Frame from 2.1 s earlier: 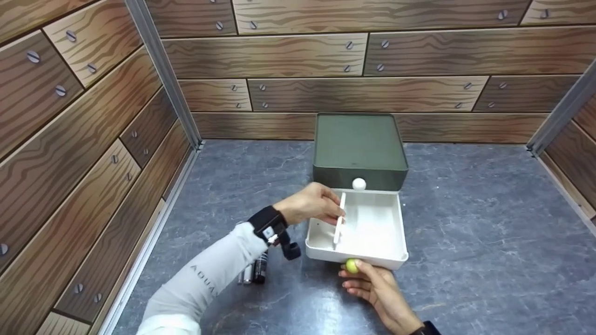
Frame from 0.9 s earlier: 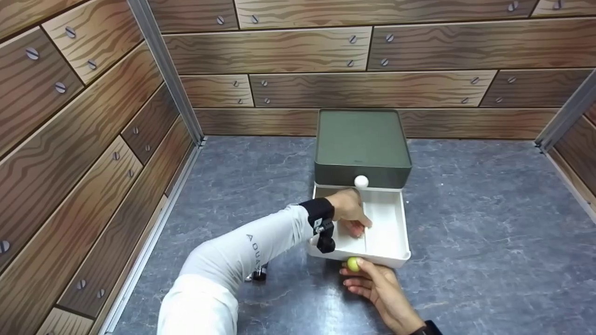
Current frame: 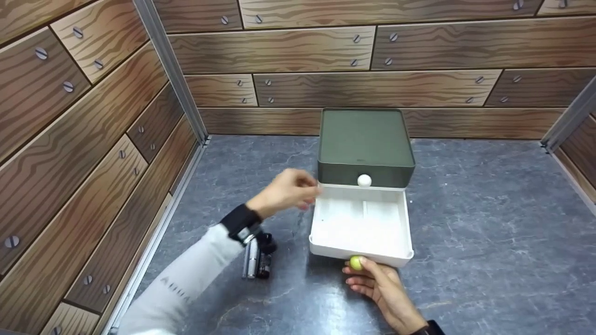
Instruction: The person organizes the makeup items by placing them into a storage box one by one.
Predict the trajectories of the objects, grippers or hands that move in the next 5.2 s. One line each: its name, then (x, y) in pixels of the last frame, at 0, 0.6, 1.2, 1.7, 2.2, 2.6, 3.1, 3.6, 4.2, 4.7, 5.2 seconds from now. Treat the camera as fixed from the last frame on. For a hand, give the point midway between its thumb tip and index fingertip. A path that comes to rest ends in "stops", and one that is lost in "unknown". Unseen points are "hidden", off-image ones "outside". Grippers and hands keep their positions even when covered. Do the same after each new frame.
slim lavender makeup pencil: (246, 261) (246, 261) (246, 256) (243, 255) (251, 238) (271, 222) (307, 213) (331, 214) (346, 221) (346, 228) (351, 227)
left hand: (329, 196) (264, 223) (258, 249) (256, 251) (265, 233) (284, 218) (320, 203) (349, 204) (361, 218) (357, 222) (358, 222)

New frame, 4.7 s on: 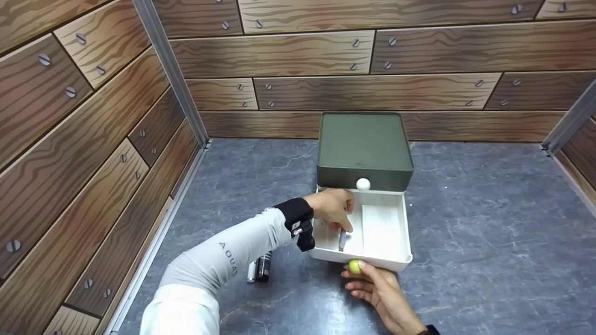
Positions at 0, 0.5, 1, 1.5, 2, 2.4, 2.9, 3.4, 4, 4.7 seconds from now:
slim lavender makeup pencil: (344, 233) (349, 231) (325, 224) (325, 224) (325, 224) (325, 224) (325, 224) hidden hidden hidden
white drawer with lime knob: (360, 231) (361, 230) (361, 230) (360, 231) (360, 230) (361, 225) (362, 214) (362, 205) (360, 198) (361, 198)
left hand: (356, 225) (358, 225) (360, 201) (337, 134) (344, 156) stops
right hand: (359, 264) (360, 265) (360, 265) (359, 265) (360, 265) (361, 255) (365, 236) (364, 218) (364, 207) (369, 222)

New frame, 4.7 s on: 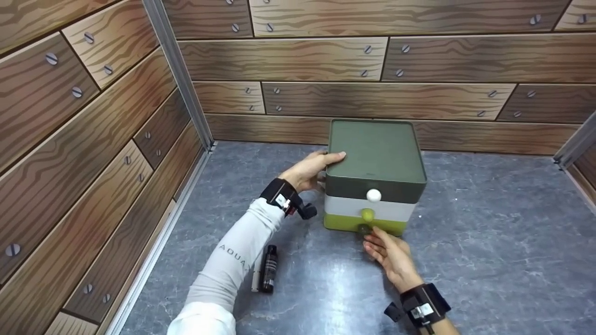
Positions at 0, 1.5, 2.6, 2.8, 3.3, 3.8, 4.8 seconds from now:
lime green drawer: (365, 225) (365, 239) (364, 252) (364, 252) stops
left hand: (351, 162) (348, 160) (348, 160) (349, 160) (345, 158) (318, 191) (270, 252)
right hand: (378, 233) (366, 257) (363, 287) (362, 289) (367, 295) stops

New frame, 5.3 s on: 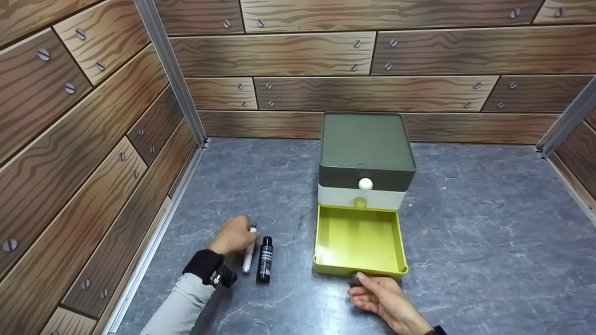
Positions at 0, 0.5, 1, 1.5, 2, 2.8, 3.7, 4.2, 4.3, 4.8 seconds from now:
white makeup tube with dark tip: (250, 249) (278, 232) (317, 230) (345, 242) (363, 243) (373, 244) (364, 244) stops
left hand: (266, 237) (288, 221) (324, 220) (353, 236) (372, 241) (380, 244) (351, 230) (301, 225) (291, 226) (276, 243)

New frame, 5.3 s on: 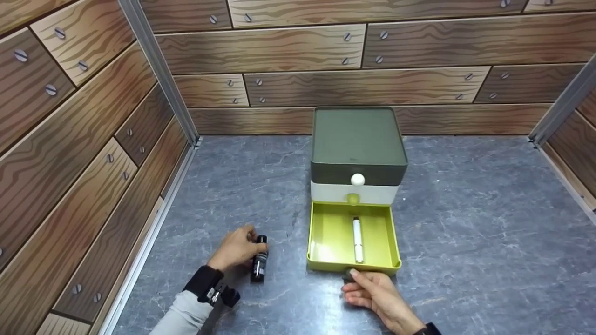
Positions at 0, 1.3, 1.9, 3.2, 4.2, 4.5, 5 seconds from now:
small black bottle: (260, 259) (301, 233) (332, 232) stops
lime green drawer: (354, 239) (354, 239) (354, 239) (354, 239) (354, 239) (355, 238) (353, 227)
left hand: (274, 247) (315, 220) (344, 220) (353, 216) (335, 146) stops
right hand: (355, 277) (355, 276) (355, 277) (355, 277) (356, 275) (357, 270) (355, 248)

